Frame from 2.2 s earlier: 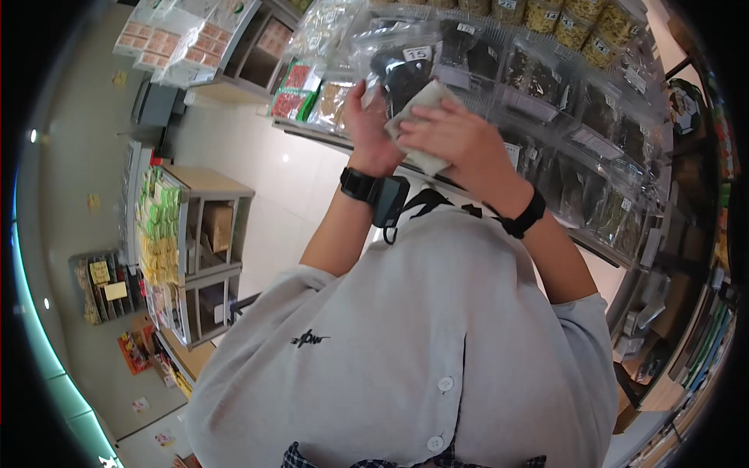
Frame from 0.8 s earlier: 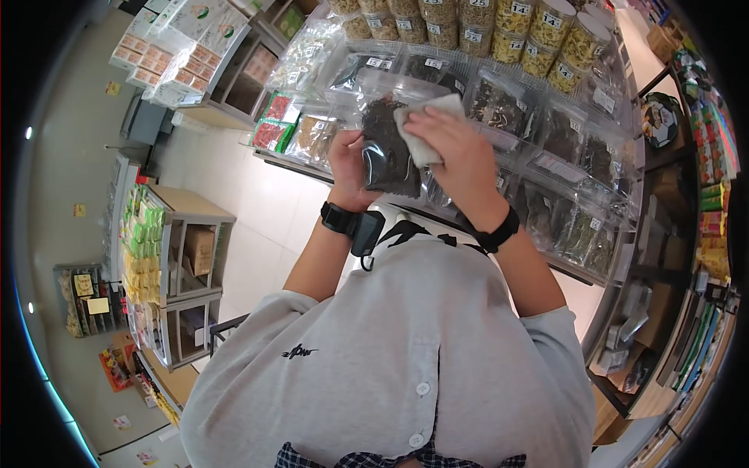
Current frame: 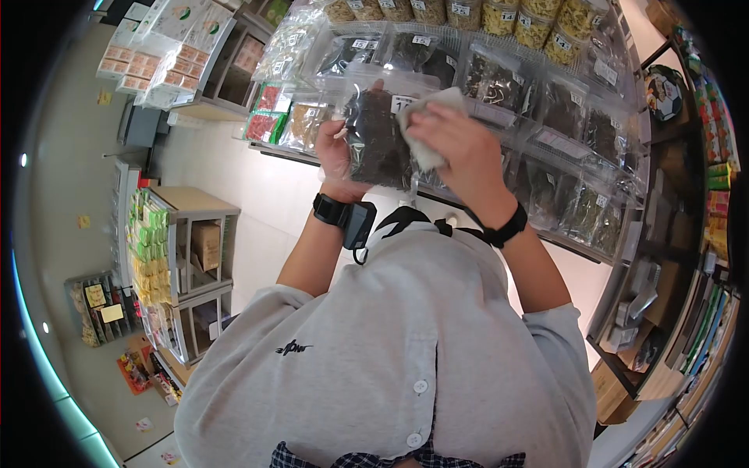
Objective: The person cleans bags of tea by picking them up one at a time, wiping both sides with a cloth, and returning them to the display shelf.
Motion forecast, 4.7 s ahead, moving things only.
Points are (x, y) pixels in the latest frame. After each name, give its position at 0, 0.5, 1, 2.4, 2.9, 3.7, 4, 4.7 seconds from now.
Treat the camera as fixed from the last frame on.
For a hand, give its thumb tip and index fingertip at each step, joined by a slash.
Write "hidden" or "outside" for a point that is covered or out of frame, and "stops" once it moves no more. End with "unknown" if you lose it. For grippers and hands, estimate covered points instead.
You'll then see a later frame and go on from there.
white wiping cloth: (431, 126) (395, 151) (367, 92) (349, 86) (334, 105) (339, 91) (335, 100) (383, 82)
clear bag of dark tea labeled 15: (380, 132) (355, 122) (345, 83) (342, 57) (349, 55) (375, 54) (375, 58) (357, 64)
left hand: (338, 118)/(386, 86) (308, 101)/(355, 81) (310, 75)/(344, 60) (304, 57)/(344, 50) (315, 66)/(340, 59) (320, 63)/(362, 69) (322, 65)/(359, 71) (315, 65)/(356, 65)
right hand: (440, 153)/(420, 130) (401, 174)/(382, 151) (373, 114)/(354, 86) (356, 104)/(343, 71) (336, 125)/(315, 102) (333, 108)/(321, 91) (332, 122)/(313, 99) (383, 108)/(376, 71)

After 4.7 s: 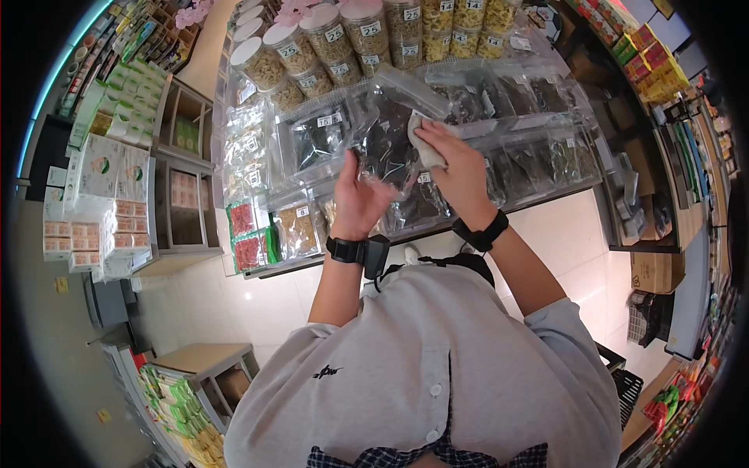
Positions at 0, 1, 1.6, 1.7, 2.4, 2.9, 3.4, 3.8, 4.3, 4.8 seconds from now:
white wiping cloth: (427, 140) (469, 181) (433, 144) (425, 151) (428, 150) (426, 142) (434, 141) (409, 156) (405, 145) (392, 154)
clear bag of dark tea labeled 15: (392, 132) (423, 196) (418, 157) (415, 158) (421, 142) (410, 141) (416, 147) (405, 156) (404, 151) (391, 144)
left hand: (346, 148)/(387, 134) (381, 162)/(414, 136) (402, 138)/(423, 127) (396, 138)/(419, 129) (377, 131)/(414, 123) (367, 133)/(404, 122) (382, 135)/(419, 122) (360, 142)/(406, 137) (370, 146)/(409, 140) (345, 140)/(386, 128)
right hand: (434, 164)/(420, 132) (453, 196)/(444, 178) (436, 158)/(435, 131) (425, 172)/(419, 144) (435, 169)/(414, 131) (433, 165)/(408, 130) (428, 161)/(423, 127) (403, 182)/(384, 149) (396, 166)/(387, 132) (392, 185)/(370, 166)

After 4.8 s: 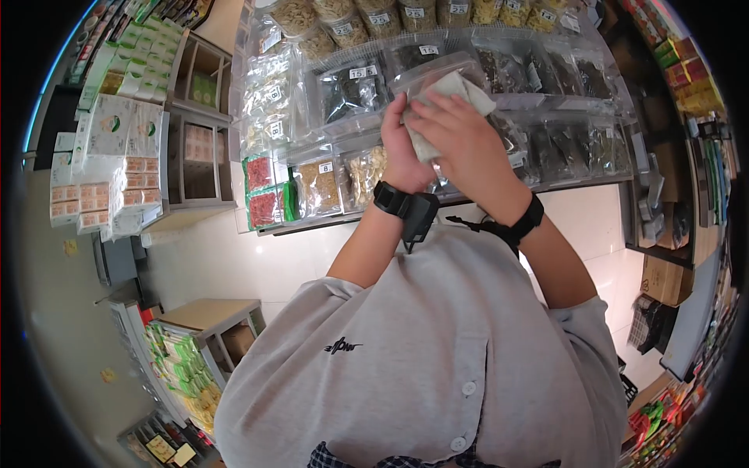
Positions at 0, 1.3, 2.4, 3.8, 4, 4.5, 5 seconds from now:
white wiping cloth: (445, 113) (453, 116) (482, 110) (507, 123) (508, 124) (477, 96) (458, 112)
clear bag of dark tea labeled 15: (442, 103) (427, 118) (460, 119) (468, 149) (460, 135) (437, 102) (402, 100)
left hand: (389, 92)/(438, 85) (403, 111)/(422, 100) (441, 114)/(447, 91) (440, 116)/(457, 96) (429, 101)/(451, 84) (404, 102)/(430, 91) (373, 101)/(406, 88)
right hand: (441, 148)/(419, 124) (463, 141)/(432, 113) (497, 134)/(470, 101) (512, 150)/(493, 118) (520, 153)/(497, 117) (487, 121)/(470, 86) (458, 134)/(440, 112)

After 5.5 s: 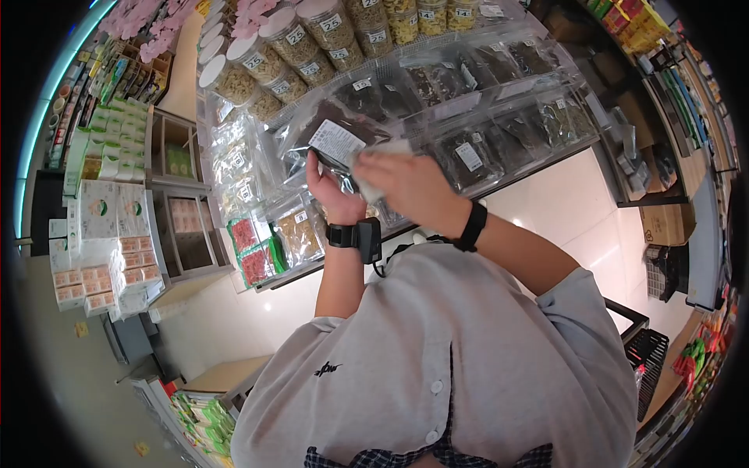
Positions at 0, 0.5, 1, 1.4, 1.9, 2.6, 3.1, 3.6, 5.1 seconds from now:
white wiping cloth: (380, 170) (373, 180) (375, 166) (413, 147) (451, 210) (437, 205) (461, 195) (489, 76) (536, 95)
clear bag of dark tea labeled 15: (335, 140) (333, 144) (328, 152) (391, 150) (417, 187) (403, 180) (404, 182) (426, 170) (426, 170)
clear bag of speckled tea labeled 13: (438, 82) (438, 82) (438, 82) (438, 82) (438, 82) (438, 82) (438, 82) (438, 82) (509, 99)
left hand: (307, 153)/(331, 129) (307, 160)/(327, 140) (297, 167)/(319, 145) (380, 156)/(376, 139) (402, 202)/(399, 189) (412, 202)/(401, 173) (416, 205)/(413, 173) (442, 99)/(437, 98) (487, 77)/(483, 75)
right hand: (389, 181)/(362, 162) (373, 195)/(354, 182) (381, 191)/(352, 179) (399, 149)/(389, 143) (442, 184)/(430, 193) (430, 194)/(436, 196) (455, 183)/(453, 184) (486, 63)/(474, 62) (531, 82)/(520, 83)

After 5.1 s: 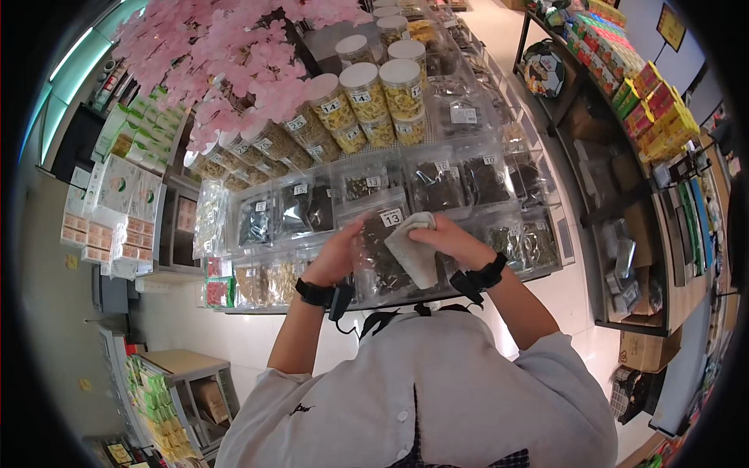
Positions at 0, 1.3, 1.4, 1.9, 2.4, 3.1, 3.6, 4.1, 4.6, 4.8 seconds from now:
white wiping cloth: (414, 248) (415, 198) (405, 215) (398, 202) (358, 222) (324, 253) (332, 239) (332, 234) (349, 227) (351, 252)
clear bag of speckled tea labeled 13: (384, 248) (407, 238) (399, 237) (384, 236) (367, 229) (338, 238) (336, 229) (334, 230) (341, 255) (339, 255)
left hand: (362, 225)/(376, 215) (374, 215)/(403, 204) (364, 216)/(394, 205) (361, 221)/(384, 211) (324, 225)/(356, 208) (285, 240)/(316, 229) (287, 230)/(324, 215) (286, 232)/(321, 210) (285, 241)/(308, 213) (287, 244)/(314, 217)
right hand: (411, 235)/(402, 232) (423, 216)/(406, 181) (407, 238)/(381, 205) (402, 221)/(382, 194) (356, 242)/(332, 217) (327, 275)/(301, 261) (332, 261)/(305, 247) (337, 254)/(310, 238) (356, 242)/(329, 226) (362, 262)/(330, 251)

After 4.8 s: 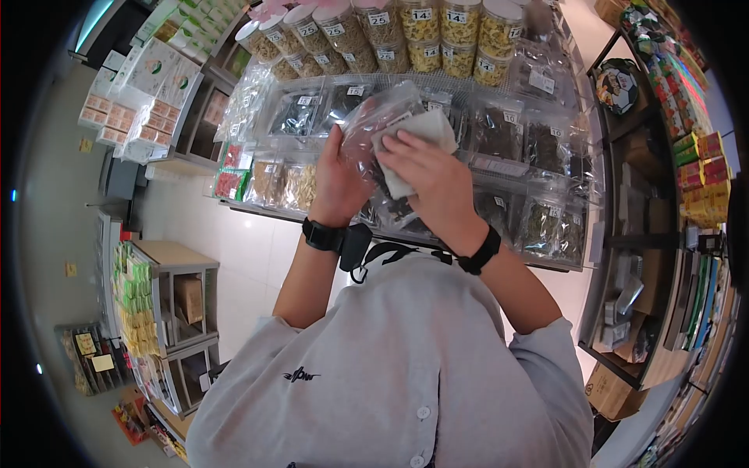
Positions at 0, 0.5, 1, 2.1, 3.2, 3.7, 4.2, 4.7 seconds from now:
white wiping cloth: (413, 152) (424, 152) (410, 160) (434, 164) (419, 134) (411, 160) (444, 143) (431, 169)
clear bag of speckled tea labeled 13: (392, 156) (388, 165) (394, 148) (384, 149) (389, 126) (382, 113) (388, 108) (402, 115)
left hand: (340, 122)/(379, 104) (336, 134)/(372, 116) (364, 144)/(386, 127) (350, 131)/(375, 113) (351, 125)/(393, 114) (351, 126)/(388, 116) (380, 130)/(395, 121) (390, 132)/(414, 127)
right hand: (420, 169)/(391, 141) (425, 177)/(404, 142) (402, 179)/(382, 152) (445, 180)/(428, 153) (417, 159)/(398, 129) (417, 187)/(392, 174) (442, 169)/(423, 143) (433, 195)/(412, 178)

